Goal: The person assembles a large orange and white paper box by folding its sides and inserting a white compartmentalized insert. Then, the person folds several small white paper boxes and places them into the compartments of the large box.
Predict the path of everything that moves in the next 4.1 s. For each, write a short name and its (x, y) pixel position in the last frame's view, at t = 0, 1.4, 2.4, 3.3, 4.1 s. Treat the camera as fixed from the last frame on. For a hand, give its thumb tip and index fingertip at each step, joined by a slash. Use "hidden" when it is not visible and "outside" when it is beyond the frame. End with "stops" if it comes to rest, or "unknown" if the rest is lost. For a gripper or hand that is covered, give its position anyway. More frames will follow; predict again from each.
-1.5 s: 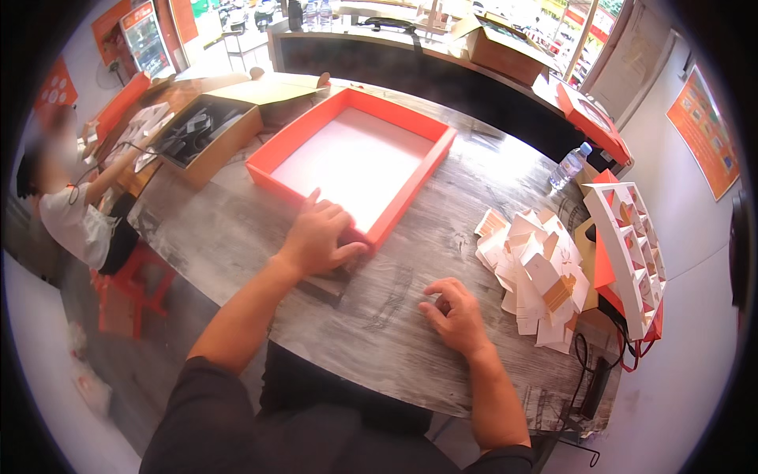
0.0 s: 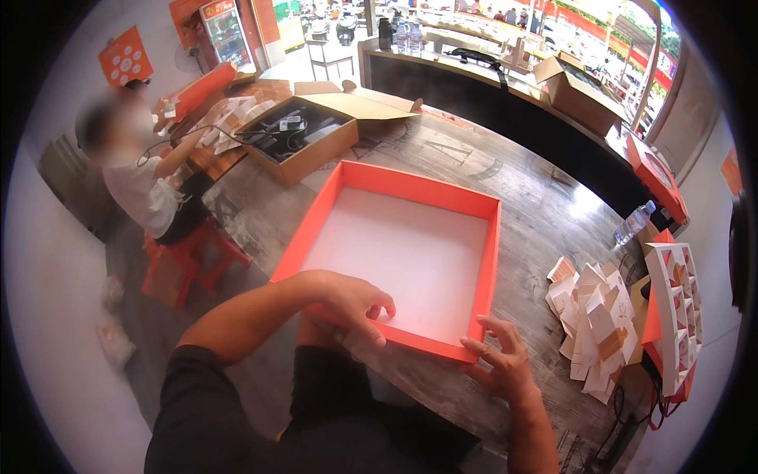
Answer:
large orange and white paper box: (394, 258) (400, 261) (405, 252) (410, 242) (416, 231)
left hand: (376, 345)/(383, 316) (377, 349)/(377, 321) (385, 346)/(390, 293) (344, 378)/(348, 354) (481, 317)/(459, 290)
right hand: (465, 365)/(462, 339) (458, 376)/(461, 354) (464, 380)/(486, 329) (471, 355)/(474, 342) (485, 345)/(486, 338)

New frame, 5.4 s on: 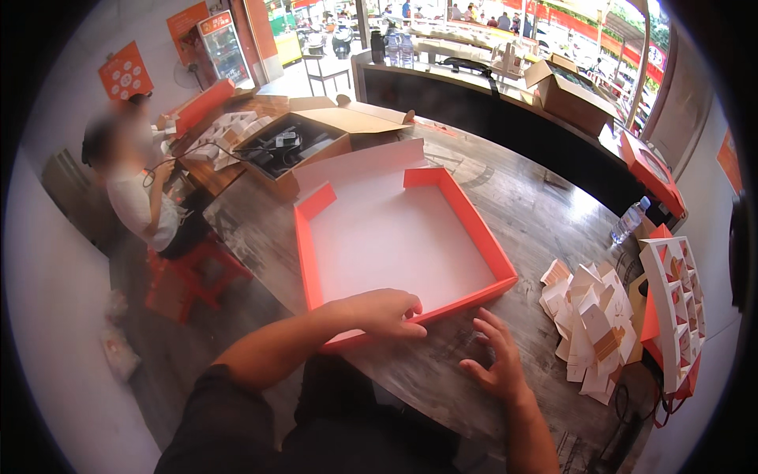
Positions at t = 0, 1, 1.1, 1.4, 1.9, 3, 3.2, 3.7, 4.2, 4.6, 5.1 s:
large orange and white paper box: (397, 249) (394, 234) (394, 234) (390, 238) (392, 238) (386, 248) (386, 244) (379, 248) (386, 246) (387, 253) (376, 262)
left hand: (419, 336)/(415, 312) (417, 313)/(414, 300) (415, 313)/(414, 304) (413, 353)/(427, 333) (412, 390)/(424, 359) (231, 308)/(254, 313) (251, 309)/(263, 313) (303, 284)/(290, 246) (297, 294)/(293, 246) (263, 313)/(254, 273) (248, 343)/(255, 317)
right hand: (459, 364)/(476, 320) (496, 336)/(519, 304) (501, 334)/(522, 303) (483, 344)/(505, 315) (470, 359)/(477, 354) (474, 352)/(478, 338) (478, 348)/(483, 333) (481, 279)/(492, 259) (490, 288)/(494, 250) (508, 281)/(516, 257) (527, 268)/(526, 260)

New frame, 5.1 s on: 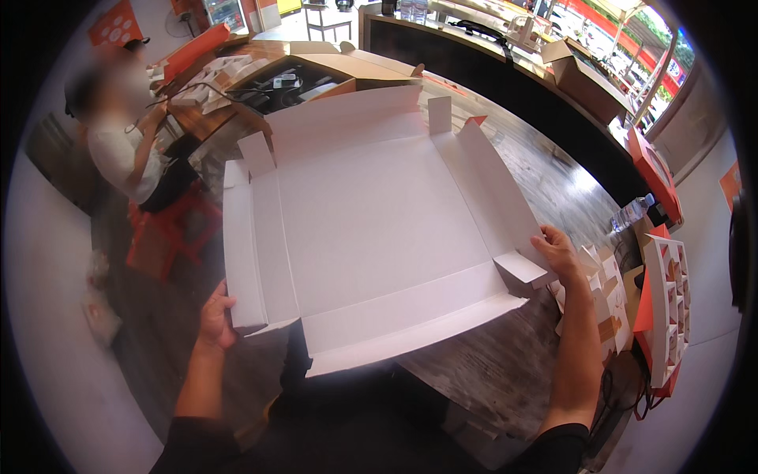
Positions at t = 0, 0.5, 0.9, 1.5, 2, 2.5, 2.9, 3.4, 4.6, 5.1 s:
large orange and white paper box: (377, 216) (370, 220) (372, 234) (376, 231) (379, 231) (378, 232) (374, 229) (373, 233) (383, 217) (393, 216)
left hand: (233, 301)/(241, 271) (240, 311)/(250, 282) (242, 329)/(250, 303) (240, 311)/(250, 293) (252, 308)/(274, 306) (249, 342)/(267, 320) (223, 323)/(258, 319) (214, 292)/(226, 288) (268, 301)/(276, 300) (340, 321)/(341, 310)
right hand: (530, 239)/(528, 230) (525, 224)/(527, 209) (525, 216)/(528, 193) (524, 238)/(524, 207) (514, 241)/(524, 215) (511, 239)/(523, 214) (517, 218)/(526, 189) (454, 357)/(472, 349) (500, 308)/(532, 270) (506, 342)/(530, 311)

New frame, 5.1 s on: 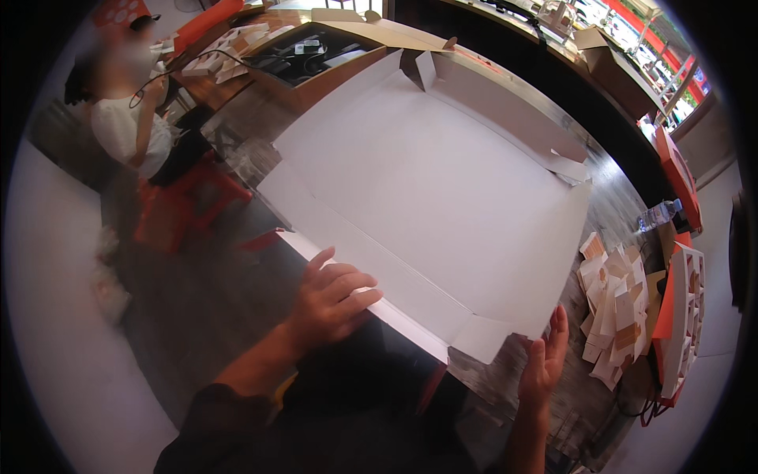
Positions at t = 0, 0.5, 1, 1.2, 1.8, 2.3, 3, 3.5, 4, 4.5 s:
left hand: (370, 308)/(372, 297) (284, 285)/(275, 267) (275, 241)/(255, 212) (279, 242)/(253, 205) (243, 220)/(233, 188) (262, 222)/(231, 192) (256, 224)/(239, 190) (285, 228)/(269, 196) (312, 248)/(343, 224) (277, 214)/(321, 184)
right hand: (538, 339)/(562, 307) (506, 371)/(548, 349) (477, 380)/(496, 354) (455, 388)/(489, 350) (460, 379)/(504, 347) (459, 404)/(484, 363) (474, 336)/(469, 316) (470, 326)/(469, 319) (456, 347)/(465, 332) (458, 351)/(462, 320)

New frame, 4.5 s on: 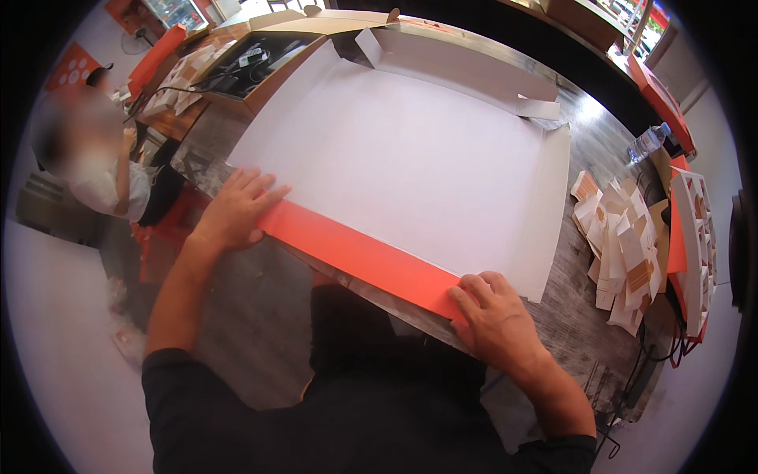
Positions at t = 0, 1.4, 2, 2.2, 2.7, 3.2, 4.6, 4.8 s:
large orange and white paper box: (405, 172) (410, 162) (416, 161) (422, 163) (418, 158) (426, 161) (434, 173) (437, 172)
left hand: (256, 225)/(289, 186) (255, 165)/(259, 136) (278, 157)/(274, 136) (297, 161)/(295, 139) (472, 295)/(474, 269) (474, 299)/(452, 286) (423, 312)/(396, 286) (423, 302)/(395, 285)
right hand: (460, 323)/(456, 291) (491, 286)/(488, 275) (499, 291)/(477, 272) (501, 290)/(483, 272) (493, 293)/(482, 277) (491, 308)/(468, 287) (466, 330)/(457, 301) (465, 319)/(468, 279)

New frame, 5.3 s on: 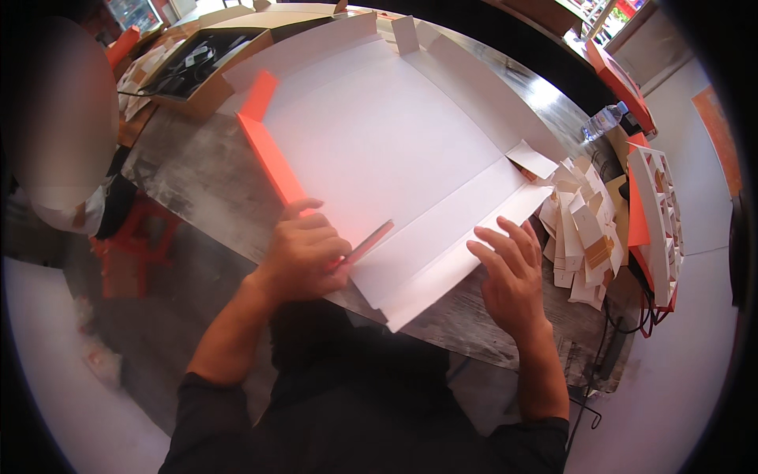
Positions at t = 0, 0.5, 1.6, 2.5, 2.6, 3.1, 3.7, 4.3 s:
large orange and white paper box: (377, 148) (359, 151) (347, 171) (380, 173) (381, 173) (379, 170) (365, 175) (371, 175)
left hand: (339, 257)/(335, 259) (259, 247)/(252, 250) (222, 239)/(207, 240) (241, 207)/(227, 210) (243, 206)/(226, 211) (244, 207)/(229, 208) (234, 208)/(226, 206) (237, 206)/(229, 205)
right hand: (491, 263)/(472, 246) (410, 283)/(402, 276) (507, 297)/(515, 279) outside outside (545, 214)/(544, 199) (470, 281)/(466, 249) (471, 304)/(453, 291)

